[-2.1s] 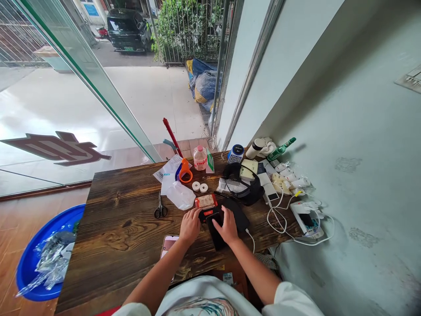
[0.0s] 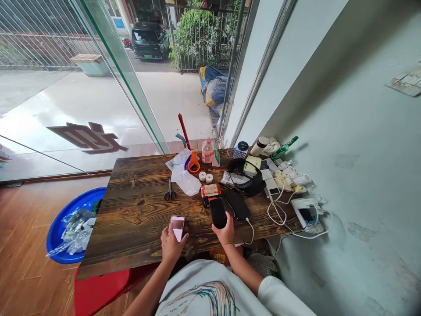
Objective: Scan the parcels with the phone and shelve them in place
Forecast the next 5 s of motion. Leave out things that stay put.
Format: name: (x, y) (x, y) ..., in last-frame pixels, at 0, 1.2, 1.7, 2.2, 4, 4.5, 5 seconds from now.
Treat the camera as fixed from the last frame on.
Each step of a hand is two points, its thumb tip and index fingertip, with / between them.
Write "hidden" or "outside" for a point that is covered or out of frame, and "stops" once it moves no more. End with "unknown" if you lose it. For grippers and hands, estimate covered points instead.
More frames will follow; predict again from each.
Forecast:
black smartphone: (218, 212) outside outside outside (217, 226) (224, 209) (224, 209)
left hand: (186, 234)/(175, 224) outside/(102, 315) outside outside unknown
right hand: (215, 221)/(224, 212) outside outside outside (211, 237)/(221, 227) (219, 218)/(230, 209) (222, 191)/(225, 185)

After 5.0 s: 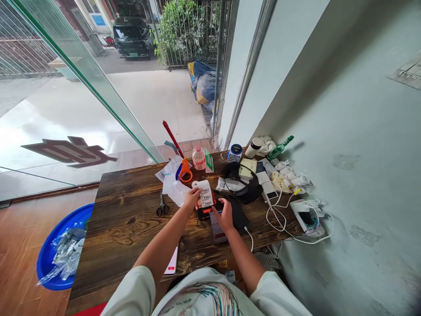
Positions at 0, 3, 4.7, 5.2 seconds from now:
white label paper strip: (204, 194) (198, 211) outside hidden
left hand: (202, 188)/(203, 188) (186, 213)/(183, 212) outside unknown
right hand: (214, 207)/(218, 200) (198, 214)/(203, 204) outside (89, 306)/(95, 303)

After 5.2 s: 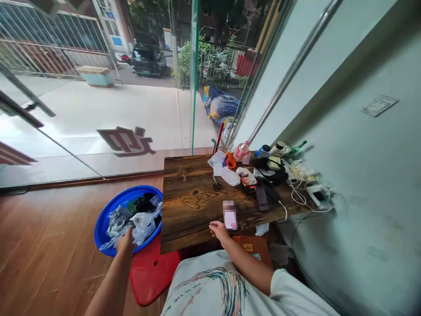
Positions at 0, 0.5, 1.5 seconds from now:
smartphone with pinkish-white screen: (230, 215) (230, 213) outside
right hand: (210, 223)/(211, 224) (232, 217)/(237, 215) unknown

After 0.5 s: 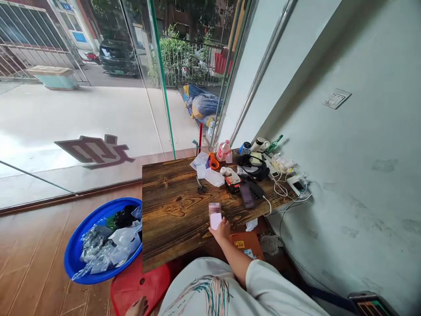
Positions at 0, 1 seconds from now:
smartphone with pinkish-white screen: (215, 216) outside

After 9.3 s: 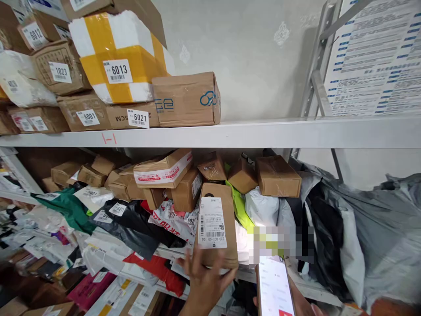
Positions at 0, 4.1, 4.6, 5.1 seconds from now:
smartphone with pinkish-white screen: hidden (252, 253) (256, 248) (277, 246)

